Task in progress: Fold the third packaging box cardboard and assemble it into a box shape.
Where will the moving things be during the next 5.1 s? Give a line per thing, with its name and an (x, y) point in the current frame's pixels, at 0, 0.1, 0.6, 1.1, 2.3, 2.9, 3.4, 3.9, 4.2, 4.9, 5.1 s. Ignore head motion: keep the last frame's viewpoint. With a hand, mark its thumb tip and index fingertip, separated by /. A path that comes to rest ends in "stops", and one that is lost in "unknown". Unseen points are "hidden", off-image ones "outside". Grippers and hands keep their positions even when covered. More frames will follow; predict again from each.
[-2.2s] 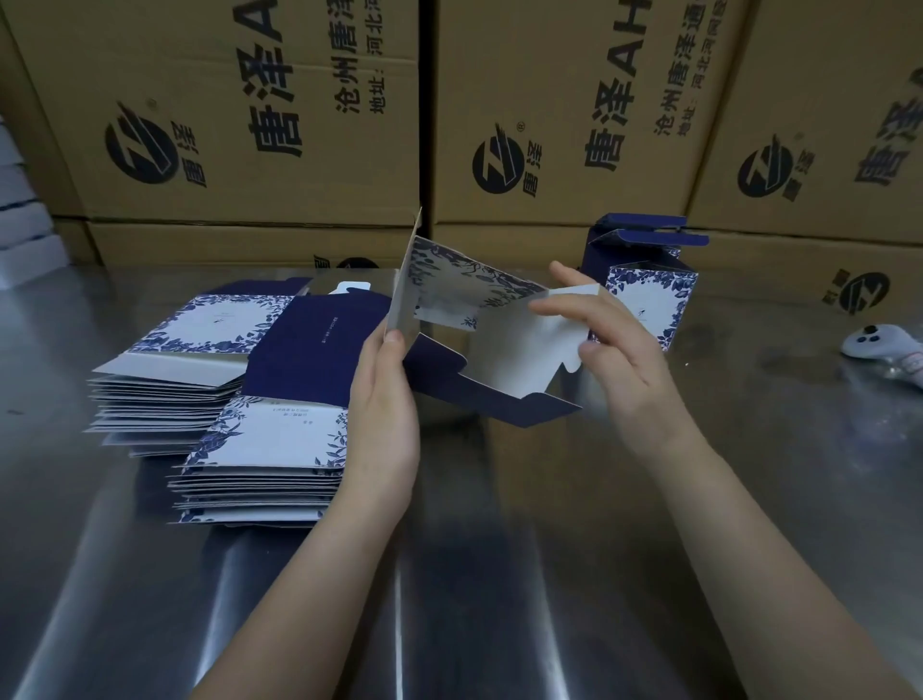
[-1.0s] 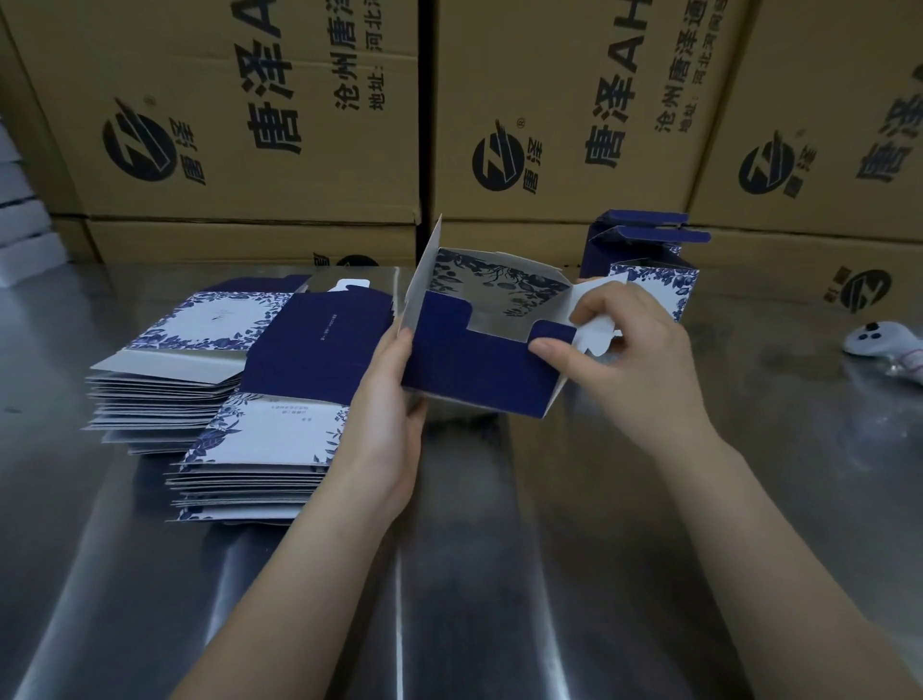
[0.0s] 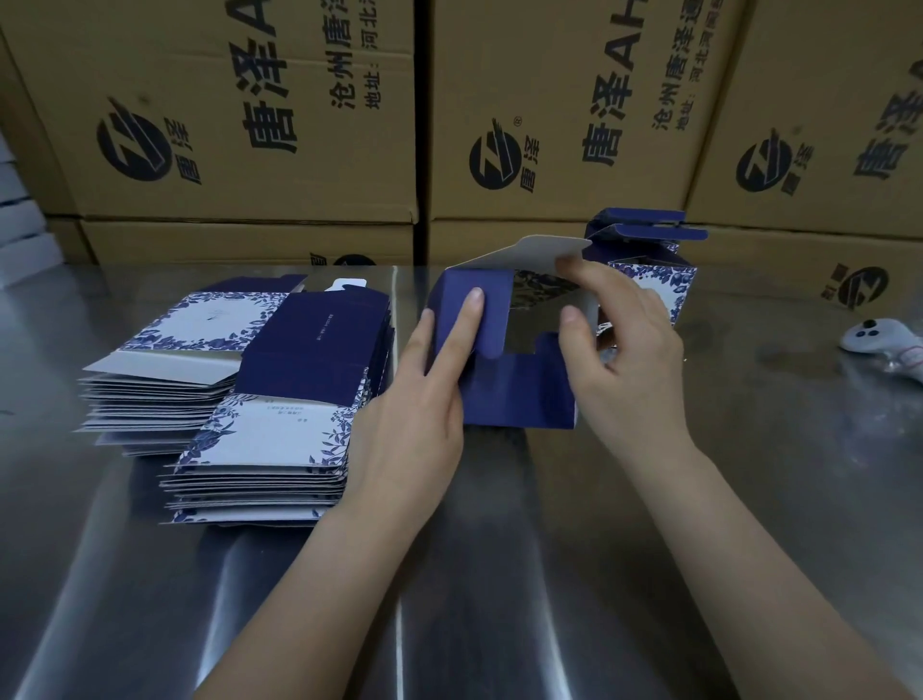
navy and white floral packaging box: (508, 339) (508, 339) (502, 346) (503, 350) (496, 358) (491, 356) (492, 355) (490, 363) stops
left hand: (455, 374)/(471, 280) (451, 376)/(466, 283) (469, 362)/(465, 290) (459, 363)/(461, 296) (437, 342)/(427, 298) (436, 337)/(421, 293) (471, 361)/(424, 296) (464, 367)/(418, 301) (463, 365)/(415, 304) (459, 364)/(412, 303) (467, 366)/(415, 298)
right hand: (576, 308)/(563, 261) (591, 311)/(562, 257) (588, 312)/(552, 266) (561, 324)/(545, 267) (541, 330)/(554, 279) (554, 318)/(532, 293) (508, 361)/(531, 278) (494, 372)/(532, 297) (493, 370)/(532, 306) (490, 369)/(528, 301) (497, 365)/(529, 293)

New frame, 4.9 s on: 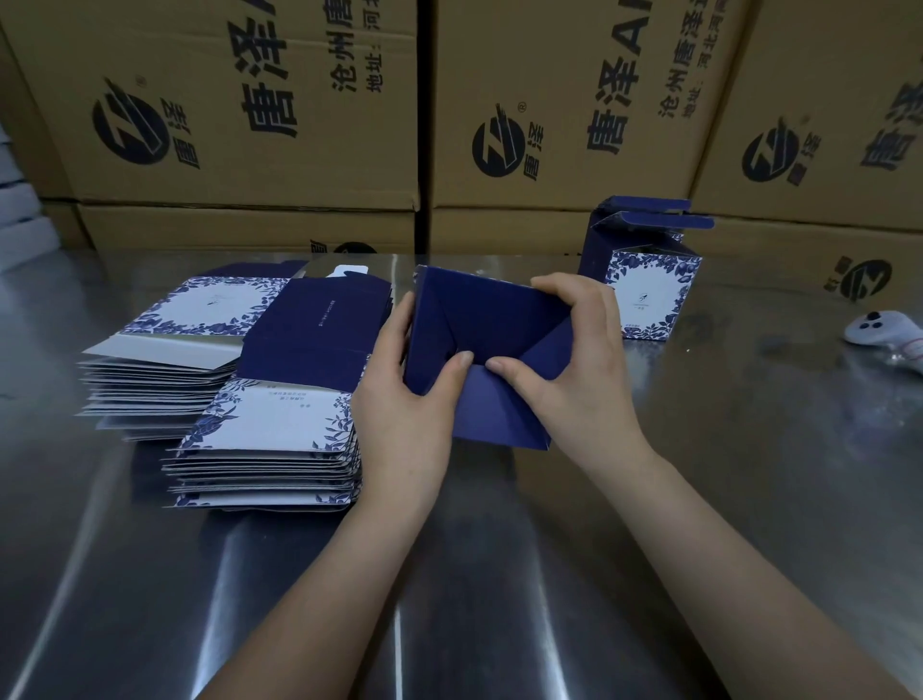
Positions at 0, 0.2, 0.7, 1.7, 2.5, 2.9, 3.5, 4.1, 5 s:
navy and white floral packaging box: (489, 357) (494, 353) (498, 344) (524, 300) (470, 316) (493, 314) (506, 322) (512, 313) (504, 335)
left hand: (464, 351)/(416, 288) (472, 352)/(420, 283) (485, 352)/(424, 272) (405, 303)/(444, 306) (423, 361)/(405, 332) (442, 365)/(405, 301) (444, 381)/(426, 313) (440, 384)/(441, 324) (435, 383)/(419, 319)
right hand: (495, 356)/(534, 286) (502, 352)/(536, 279) (512, 333)/(524, 269) (652, 293)/(600, 280) (483, 369)/(446, 361) (469, 364)/(473, 344) (444, 383)/(457, 397) (448, 375)/(457, 368) (437, 382)/(443, 400)

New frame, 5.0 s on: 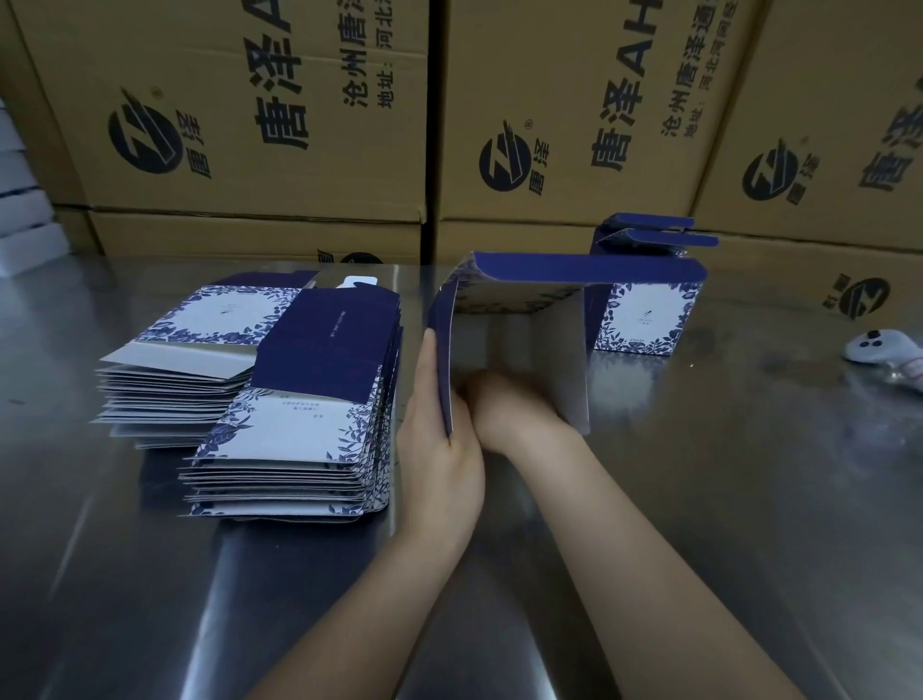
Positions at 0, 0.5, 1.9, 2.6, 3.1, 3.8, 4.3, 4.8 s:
navy and white floral packaging box: (515, 349) (513, 349) (508, 332) (493, 352) (509, 378) (506, 394) (506, 396) (503, 404)
left hand: (448, 396)/(432, 332) (452, 398)/(433, 329) (442, 381)/(430, 342) (433, 364)/(426, 332) (445, 309)/(453, 279) (448, 367)/(481, 343) (445, 371)/(446, 308) (434, 359)/(436, 286)
right hand: (447, 394)/(452, 412) (441, 392)/(440, 398) (465, 360)/(454, 363) (577, 304)/(591, 264) (558, 309)/(575, 270) (549, 338)/(554, 305) (545, 340)/(548, 304) (544, 335)/(538, 322)

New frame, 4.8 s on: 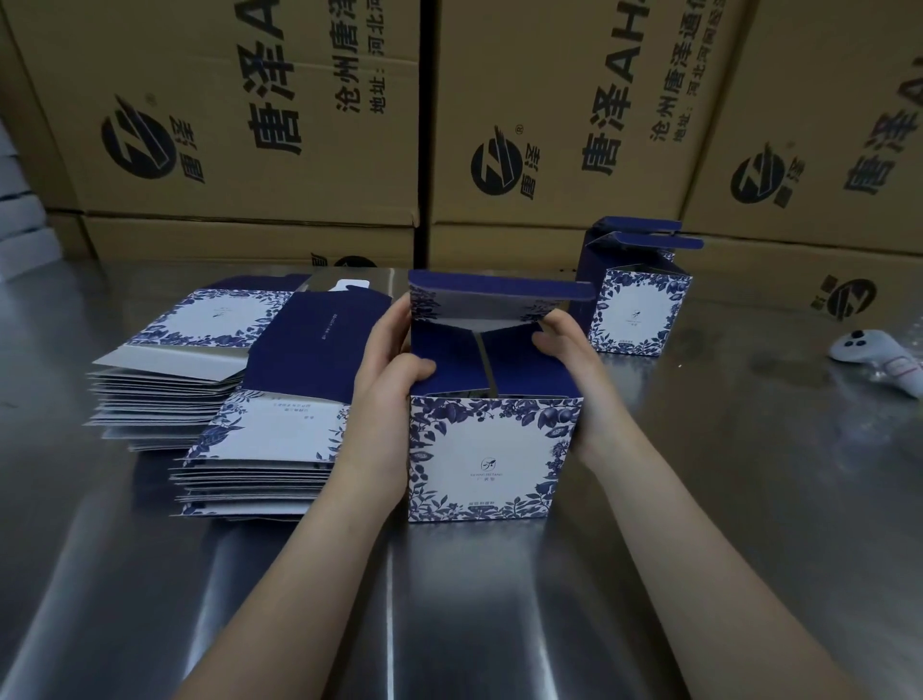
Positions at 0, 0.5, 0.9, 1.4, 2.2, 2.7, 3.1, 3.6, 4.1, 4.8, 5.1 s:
navy and white floral packaging box: (490, 404) (487, 401) (487, 402) (486, 402) (486, 403) (485, 403) (485, 400) (488, 411) (487, 413) (483, 392) (477, 388)
left hand: (422, 360)/(423, 289) (420, 353)/(422, 328) (422, 359)/(438, 332) (429, 372)/(439, 334) (424, 374)/(429, 353) (422, 360)/(439, 323) (421, 351)/(410, 297) (396, 325)/(420, 310) (420, 353)/(421, 313) (471, 357)/(461, 314) (465, 365)/(480, 350)
right hand: (530, 336)/(524, 324) (529, 331)/(541, 315) (529, 358)/(527, 346) (534, 368)/(521, 338) (538, 382)/(527, 347) (532, 367)/(508, 328) (529, 364)/(532, 323) (557, 348)/(522, 320) (543, 351)/(524, 337) (527, 353)/(514, 337) (515, 370)/(512, 350)

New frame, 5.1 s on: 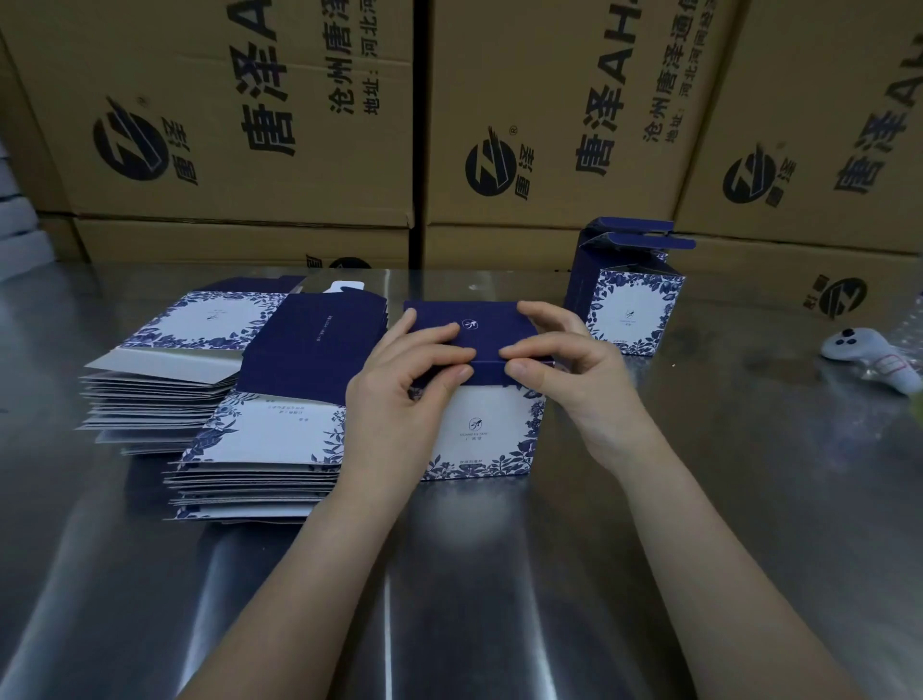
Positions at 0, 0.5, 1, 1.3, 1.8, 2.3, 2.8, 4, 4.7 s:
navy and white floral packaging box: (472, 390) (470, 388) (471, 387) (471, 387) (471, 387) (472, 386) (473, 387) (468, 377) (553, 357)
left hand: (459, 367)/(474, 352) (462, 362)/(474, 351) (472, 362)/(478, 348) (457, 362)/(464, 339) (442, 355)/(459, 341) (436, 351)/(449, 332) (426, 352)/(440, 330) (445, 365)/(442, 317) (484, 422)/(512, 420)
right hand: (509, 371)/(506, 351) (493, 372)/(499, 358) (481, 367)/(487, 348) (498, 370)/(496, 349) (517, 371)/(509, 352) (529, 369)/(517, 352) (532, 370)/(523, 354) (493, 357)/(487, 339) (560, 334)/(552, 329)

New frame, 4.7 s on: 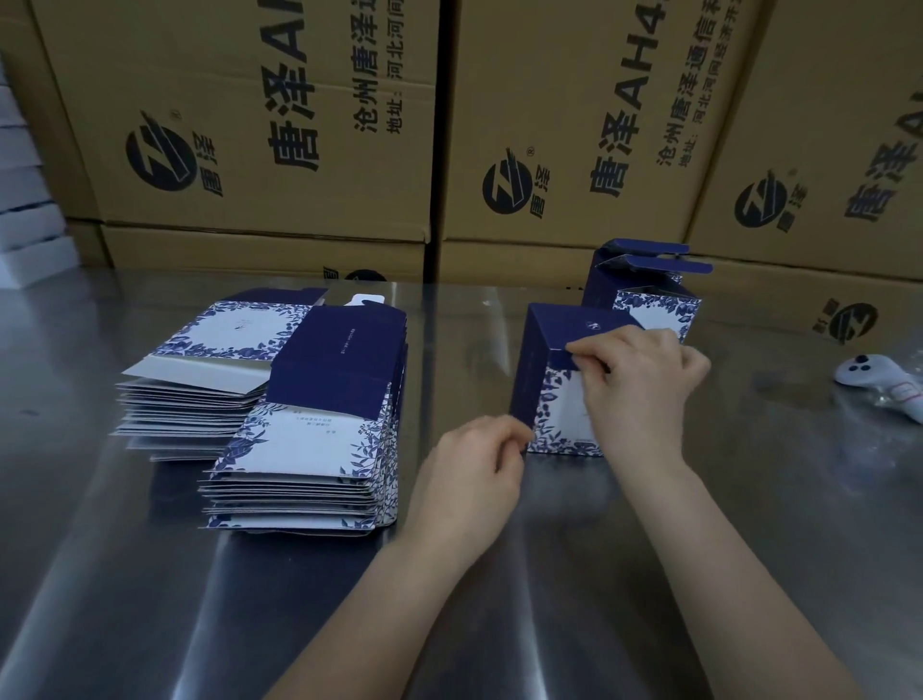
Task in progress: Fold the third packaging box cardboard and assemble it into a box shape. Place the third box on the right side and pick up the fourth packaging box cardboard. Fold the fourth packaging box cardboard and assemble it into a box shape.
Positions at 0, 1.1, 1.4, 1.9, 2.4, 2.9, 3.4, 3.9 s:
navy and white floral packaging box: (580, 378) (630, 332) (630, 331) (646, 328) stops
flat navy and white floral box cardboard: (304, 362) (304, 362) (304, 362) (304, 362) (307, 363) (343, 365) (454, 371) (484, 379)
left hand: (508, 440)/(536, 438) (512, 455)/(537, 455) (511, 444)/(534, 439) (435, 390)/(449, 364) (391, 420)/(351, 379) (422, 417)/(392, 386) (539, 433)/(504, 382) (389, 353)/(317, 313)
right hand: (583, 354)/(576, 349) (620, 346)/(632, 316) (616, 356)/(635, 298) (537, 380)/(549, 330) (505, 437)/(484, 437) (493, 426)/(475, 423) (522, 383)/(499, 369) (578, 359)/(555, 355)

